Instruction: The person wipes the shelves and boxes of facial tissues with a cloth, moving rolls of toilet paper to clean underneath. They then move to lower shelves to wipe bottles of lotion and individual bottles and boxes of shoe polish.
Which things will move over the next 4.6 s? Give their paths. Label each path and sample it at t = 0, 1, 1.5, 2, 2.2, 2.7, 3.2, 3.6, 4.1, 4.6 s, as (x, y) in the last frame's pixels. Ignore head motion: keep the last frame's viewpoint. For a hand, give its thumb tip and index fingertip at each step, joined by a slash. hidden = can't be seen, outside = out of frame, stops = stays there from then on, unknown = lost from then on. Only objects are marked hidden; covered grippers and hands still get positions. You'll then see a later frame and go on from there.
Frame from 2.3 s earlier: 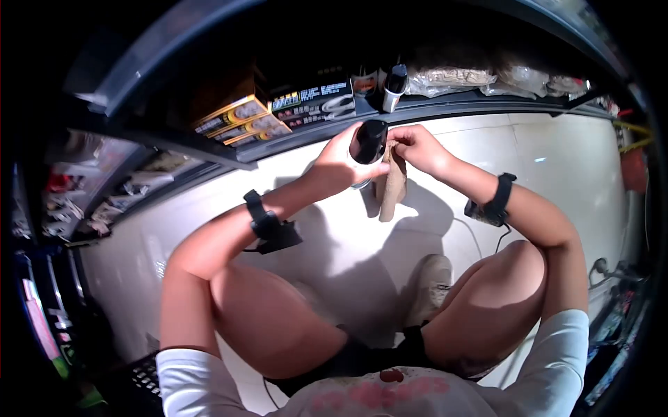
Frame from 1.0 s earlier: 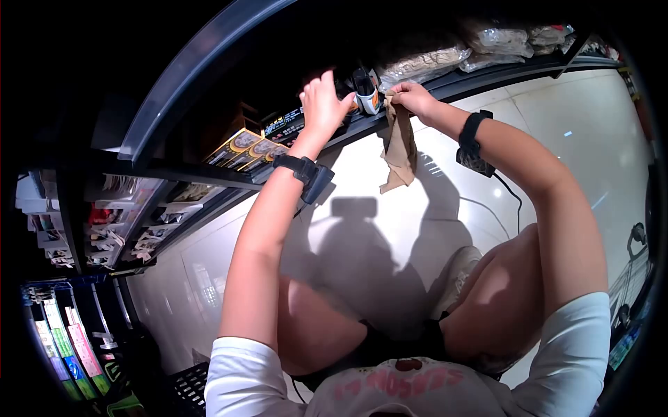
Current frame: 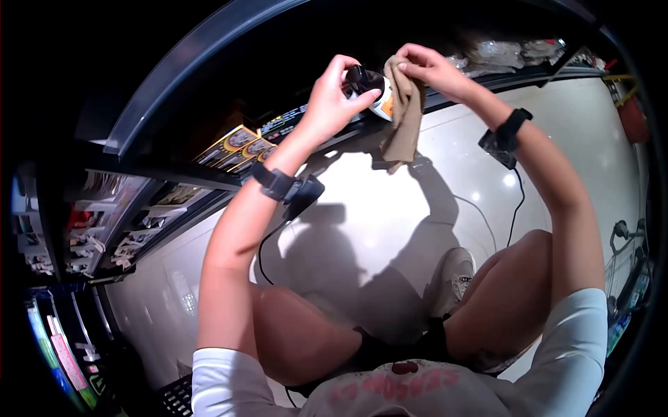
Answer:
tan cleaning cloth: (405, 113) (359, 127) (366, 110) (376, 119) (323, 135) (349, 90) (346, 51) (367, 71) (326, 105) (349, 84)
white shoe polish bottle with black cap: (373, 91) (323, 160) (321, 166) (290, 100) (280, 80) (279, 78) (321, 82) (290, 85) (366, 81) (356, 145)
left hand: (376, 91)/(362, 68) (340, 153)/(345, 121) (326, 164)/(337, 78) (256, 84)/(247, 34) (249, 49)/(248, 24) (300, 79)/(307, 42) (329, 101)/(303, 80) (300, 105)/(284, 90) (350, 154)/(325, 116) (353, 159)/(329, 123)
right hand: (398, 64)/(395, 65) (334, 140)/(317, 142) (336, 106)/(314, 118) (335, 121)/(305, 103) (313, 151)/(286, 106) (327, 50)/(306, 44) (368, 52)/(326, 49) (355, 96)/(345, 53) (318, 99)/(324, 74) (361, 50)/(322, 55)

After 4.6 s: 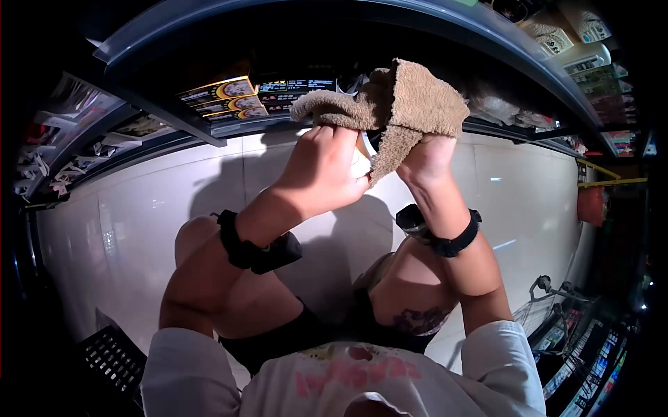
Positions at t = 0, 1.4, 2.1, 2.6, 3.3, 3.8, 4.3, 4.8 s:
tan cleaning cloth: (407, 104) (436, 86) (412, 86) (413, 79) (377, 117) (406, 139) (421, 119) (410, 114)
white shoe polish bottle with black cap: (365, 146) (383, 127) (379, 109) (394, 112) (390, 79) (412, 104) (399, 90) (403, 82)
left hand: (367, 162)/(360, 122) (371, 147)/(378, 101) (387, 118)/(382, 86) (405, 123)/(395, 96) (392, 90)/(368, 68) (401, 116)/(402, 88) (392, 102)/(388, 77) (385, 70)/(379, 53)
right hand: (436, 86)/(395, 64) (480, 89)/(435, 57) (411, 94)/(396, 75) (417, 72)/(408, 59) (372, 115)/(359, 104) (401, 135)/(398, 134) (419, 103)/(409, 107) (401, 106)/(397, 107)

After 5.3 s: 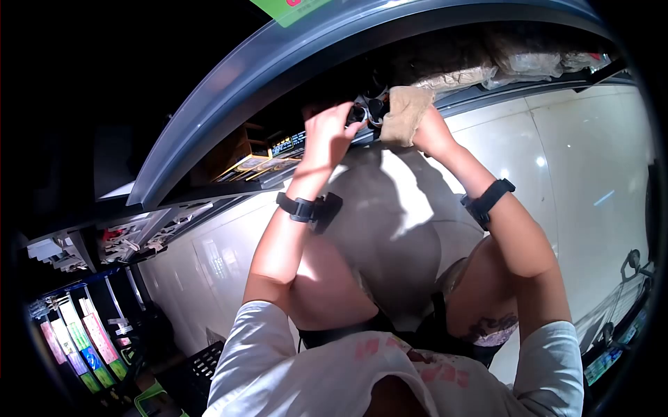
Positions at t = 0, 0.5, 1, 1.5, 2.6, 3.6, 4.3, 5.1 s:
tan cleaning cloth: (405, 113) (386, 124) (384, 133) (386, 167) (399, 134) (401, 113) (364, 164) (364, 128)
white shoe polish bottle with black cap: (357, 115) (367, 134) (355, 145) (371, 186) stops
white shoe polish bottle with black cap: (377, 108) (375, 126) (373, 141) hidden (395, 180) stops
white shoe polish bottle with black cap: hidden hidden (348, 108) (348, 108) (353, 107) (332, 124) (319, 143) (294, 143)
left hand: (362, 121)/(353, 102) (371, 139)/(367, 117) (361, 152)/(358, 130) (376, 198)/(377, 187) (343, 97)/(331, 77) (325, 124)/(307, 103) (322, 153)/(317, 138) (318, 171)/(290, 120)
right hand: (390, 119)/(399, 107) (392, 128)/(390, 122) (384, 134)/(377, 119) (392, 174)/(391, 170) (423, 77)/(398, 96) (434, 87)/(400, 89) (341, 188)/(344, 147) (417, 80)/(351, 80)

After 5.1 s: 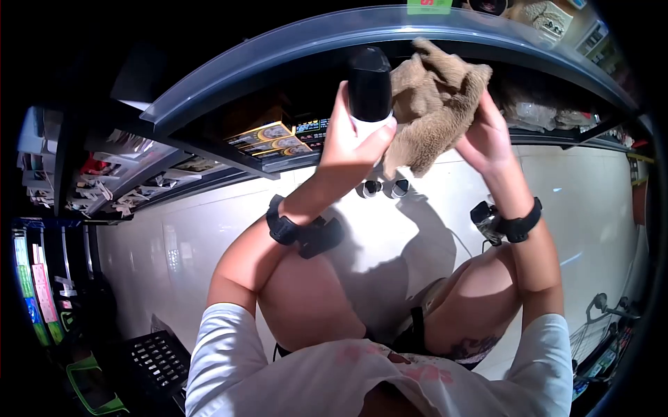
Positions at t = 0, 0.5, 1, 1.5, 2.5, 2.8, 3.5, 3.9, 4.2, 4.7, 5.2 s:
tan cleaning cloth: (433, 104) (437, 114) (446, 100) (452, 109) (423, 147) (419, 153) (414, 152) (419, 148) (420, 137) (422, 123) (407, 174)
white shoe polish bottle with black cap: (371, 99) (391, 121) (411, 144) (412, 145) (348, 170) stops
white shoe polish bottle with black cap: (403, 111) (403, 111) (403, 111) (403, 111) (403, 111) (403, 111) (403, 111) (407, 108) (403, 106) (382, 118) (381, 133)
left hand: (395, 122)/(377, 79) (413, 158)/(403, 120) (410, 166)/(407, 118) (415, 164)/(410, 110) (357, 173)/(349, 160) (358, 175)/(350, 159) (398, 134)/(392, 117) (411, 113)/(407, 92) (400, 113)/(396, 94) (374, 100)/(363, 73) (375, 106)/(375, 74)
right hand: (482, 81)/(434, 68) (410, 116)/(409, 99) (456, 82)/(421, 78) (455, 111)/(423, 89) (423, 120)/(417, 125) (422, 147)/(417, 141) (424, 136)/(417, 130) (426, 132)/(418, 124) (431, 122)/(424, 116) (405, 136)/(396, 110) (391, 166)/(369, 137)

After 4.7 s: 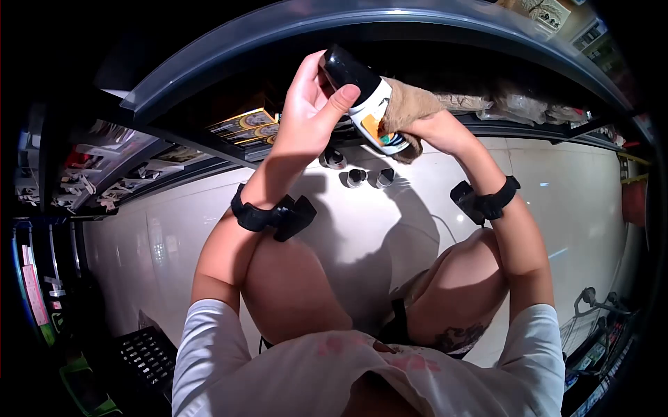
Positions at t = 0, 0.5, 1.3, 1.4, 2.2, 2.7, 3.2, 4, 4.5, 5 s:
tan cleaning cloth: (409, 109) (393, 161) (392, 149) (390, 145) (394, 156) (390, 131) (397, 114) (375, 154) (398, 131) (462, 100)
white shoe polish bottle with black cap: (367, 102) (363, 119) (347, 131) (342, 134) (350, 123) (337, 116) (340, 116) (369, 120) (368, 95) (388, 116)
left hand: (359, 82)/(348, 56) (359, 87)/(361, 56) (354, 85)/(333, 62) (358, 89)/(334, 62) (358, 93)/(369, 78) (350, 94)/(358, 73) (338, 81)/(365, 78) (351, 87)/(368, 68) (378, 126)/(366, 72) (382, 138)/(380, 85)
right hand: (391, 121)/(382, 95) (375, 152)/(353, 122) (374, 140)/(355, 116) (366, 154)/(350, 122) (381, 113)/(354, 104) (365, 143)/(358, 128) (377, 116)/(365, 101) (355, 155)/(359, 96) (396, 108)/(388, 81) (515, 50)/(452, 16)

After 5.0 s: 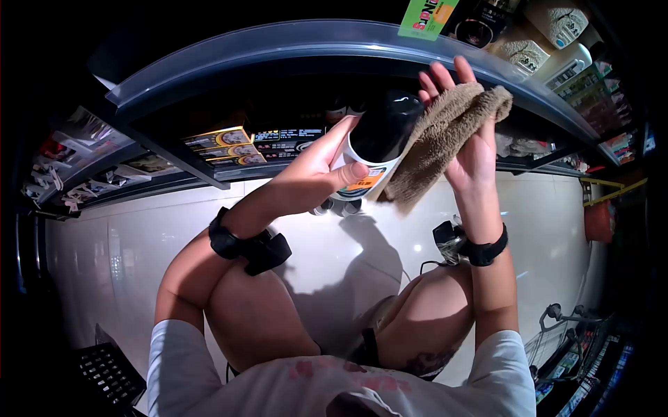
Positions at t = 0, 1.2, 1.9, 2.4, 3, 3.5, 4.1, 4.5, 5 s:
tan cleaning cloth: (444, 136) (458, 104) (420, 157) (460, 118) (446, 123) (454, 117) (414, 170) (408, 191) (410, 143)
white shoe polish bottle with black cap: (376, 146) (389, 185) (381, 156) (402, 175) (384, 189) (380, 184) (372, 157) (363, 162) (283, 188)
left hand: (372, 166)/(367, 116) (397, 167)/(406, 175) (361, 172)/(373, 133) (388, 195)/(394, 177) (394, 212)/(401, 195) (387, 203)/(389, 193) (374, 178)/(359, 156) (367, 188)/(363, 157) (293, 199)/(294, 173)
right hand: (498, 94)/(445, 58) (440, 104)/(429, 90) (408, 125)/(396, 98) (436, 112)/(429, 93) (412, 120)/(415, 123) (407, 117)/(414, 118) (417, 109)/(393, 93) (435, 97)/(397, 112) (424, 114)/(420, 112)

